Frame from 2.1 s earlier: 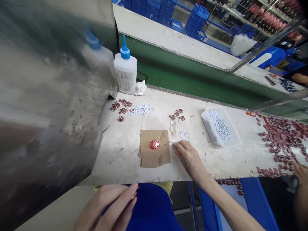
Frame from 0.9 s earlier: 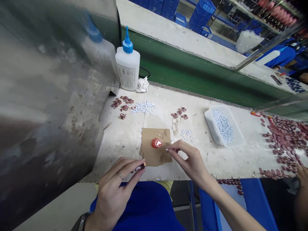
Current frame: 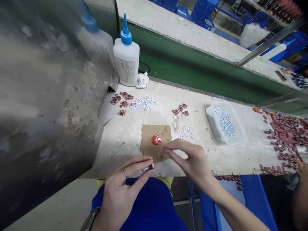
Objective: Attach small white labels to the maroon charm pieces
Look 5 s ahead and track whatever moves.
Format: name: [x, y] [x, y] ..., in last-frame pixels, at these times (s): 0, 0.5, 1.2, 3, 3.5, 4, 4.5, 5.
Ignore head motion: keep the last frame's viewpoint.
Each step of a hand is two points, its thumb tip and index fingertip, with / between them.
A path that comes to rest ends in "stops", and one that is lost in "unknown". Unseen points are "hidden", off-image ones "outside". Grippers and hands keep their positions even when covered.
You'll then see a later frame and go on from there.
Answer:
maroon charm piece: [149, 167] [133, 155] [148, 165] [183, 119] stops
small white label: [163, 149] [161, 140] [157, 160] hidden hidden hidden hidden hidden
small white label: hidden hidden hidden hidden [191, 142] [190, 145] [188, 144] [163, 141]
left hand: [149, 169]/[154, 165] [135, 158]/[134, 152] [149, 166]/[152, 162] unknown
right hand: [166, 150]/[161, 150] [166, 140]/[161, 142] [161, 163]/[157, 162] [196, 138]/[194, 138] [194, 141]/[194, 142] [193, 145]/[192, 145] [189, 144]/[188, 146] [168, 143]/[164, 143]

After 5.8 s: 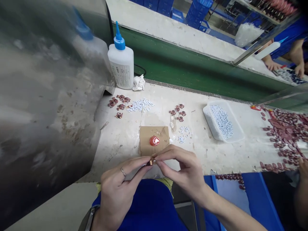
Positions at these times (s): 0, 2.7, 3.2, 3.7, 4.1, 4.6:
maroon charm piece: [149, 163] [187, 110] stops
maroon charm piece: hidden hidden hidden [123, 172] [143, 162] [154, 170]
small white label: hidden [185, 146] [166, 141] [158, 141] [164, 143] [165, 167]
right hand: [160, 161]/[156, 162] [190, 150]/[185, 150] [169, 141]/[168, 141] [164, 142]/[158, 143] [167, 144]/[164, 144] [169, 171]/[167, 171]

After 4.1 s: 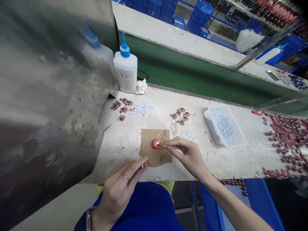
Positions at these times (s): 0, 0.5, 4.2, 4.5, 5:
maroon charm piece: [144, 165] [155, 172] hidden hidden hidden
small white label: [165, 146] [166, 170] hidden hidden hidden
small white label: hidden hidden [183, 149] [177, 147] [160, 142]
left hand: [141, 168]/[148, 159] [150, 173]/[159, 167] unknown
right hand: [168, 147]/[165, 147] [169, 174]/[167, 173] [186, 150]/[182, 151] [180, 150]/[178, 150] [164, 144]/[159, 144]

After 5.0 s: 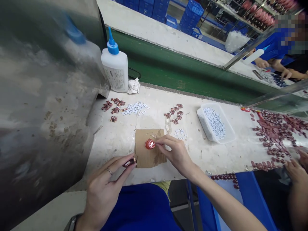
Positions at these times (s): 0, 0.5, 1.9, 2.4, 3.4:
maroon charm piece: [130, 162] [142, 171] [144, 174] [146, 179] [153, 176]
maroon charm piece: hidden hidden hidden [135, 183] [143, 180]
small white label: [154, 143] [152, 163] hidden hidden hidden
left hand: [132, 165]/[133, 158] [143, 171]/[146, 168] unknown
right hand: [158, 144]/[153, 145] [157, 165]/[155, 165] [147, 179]/[141, 172] [146, 190]/[141, 180] [150, 186]/[147, 178]

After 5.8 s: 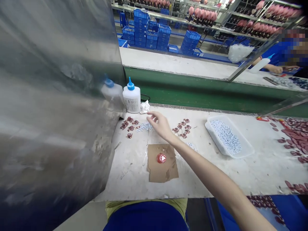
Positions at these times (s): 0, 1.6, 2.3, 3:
maroon charm piece: hidden [139, 192] [146, 172] [145, 174]
small white label: hidden [186, 163] [185, 162] [165, 156]
right hand: [147, 118]/[146, 115] [189, 164]/[187, 166] [186, 163]/[185, 164] [170, 158]/[166, 159]

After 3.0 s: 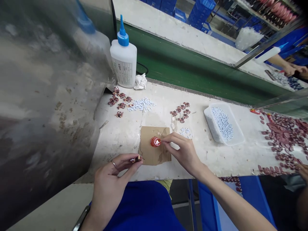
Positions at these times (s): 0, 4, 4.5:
small white label: hidden [186, 146] [161, 142]
right hand: [166, 143]/[160, 143] [188, 148]/[185, 148] [165, 142]/[161, 144]

